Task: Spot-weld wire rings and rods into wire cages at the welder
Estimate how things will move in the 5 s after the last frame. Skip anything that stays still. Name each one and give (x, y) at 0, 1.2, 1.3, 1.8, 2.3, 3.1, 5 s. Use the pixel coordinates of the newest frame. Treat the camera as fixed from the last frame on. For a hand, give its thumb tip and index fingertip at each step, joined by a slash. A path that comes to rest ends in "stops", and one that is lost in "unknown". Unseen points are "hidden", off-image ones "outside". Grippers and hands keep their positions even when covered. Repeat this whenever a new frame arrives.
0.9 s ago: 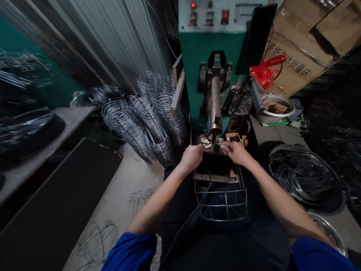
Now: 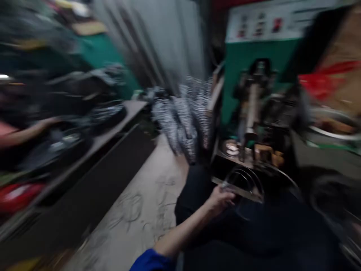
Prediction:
wire cage: (251, 190) (243, 173) (241, 173) (236, 166) (230, 158) (229, 153) hidden
left hand: (236, 197)/(231, 187) (232, 186)/(222, 174) (232, 186)/(222, 174) (231, 181)/(221, 171) (227, 172)/(217, 165) (225, 165)/(215, 157) unknown

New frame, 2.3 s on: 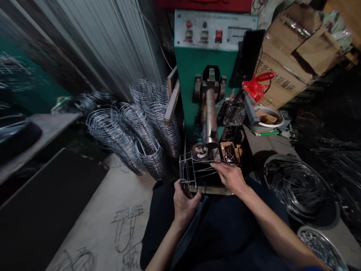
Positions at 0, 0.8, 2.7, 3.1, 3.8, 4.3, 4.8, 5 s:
wire cage: (200, 170) (197, 165) hidden hidden (208, 201) (206, 184) (203, 175) (202, 172)
left hand: (199, 189)/(186, 183) (196, 180)/(183, 174) unknown
right hand: (219, 169)/(210, 165) (216, 159)/(214, 159) unknown

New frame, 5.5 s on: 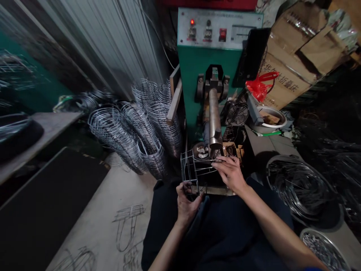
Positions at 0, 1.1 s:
left hand: (200, 192)/(189, 186) (196, 182)/(185, 175)
right hand: (218, 167)/(212, 166) (221, 158)/(217, 157)

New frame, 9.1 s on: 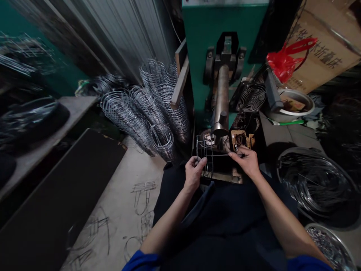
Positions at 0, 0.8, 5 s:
wire cage: (215, 154) (219, 145) (213, 159)
left hand: (205, 158)/(200, 164) (210, 149)/(205, 155) (211, 180)/(197, 165)
right hand: (230, 153)/(243, 160) (233, 144)/(245, 151) unknown

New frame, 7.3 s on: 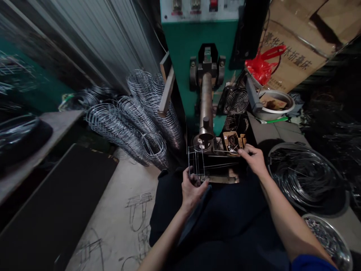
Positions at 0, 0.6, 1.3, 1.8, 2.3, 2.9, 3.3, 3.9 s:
wire cage: (212, 162) (212, 160) (211, 156) (212, 154) (212, 153) (209, 170) (214, 183) (209, 183)
left hand: (208, 179)/(193, 167) (210, 178)/(195, 166) (210, 173)/(195, 162) (211, 171)/(196, 159) (211, 169)/(197, 159) (202, 186)/(189, 175) (191, 195)/(189, 176) (202, 214)/(199, 209)
right hand: (239, 150)/(249, 159) (231, 152)/(243, 159) (226, 148)/(240, 154) (227, 146)/(241, 152) (228, 145)/(240, 151) (238, 165)/(238, 163) (236, 166)/(240, 171) (241, 174)/(237, 175)

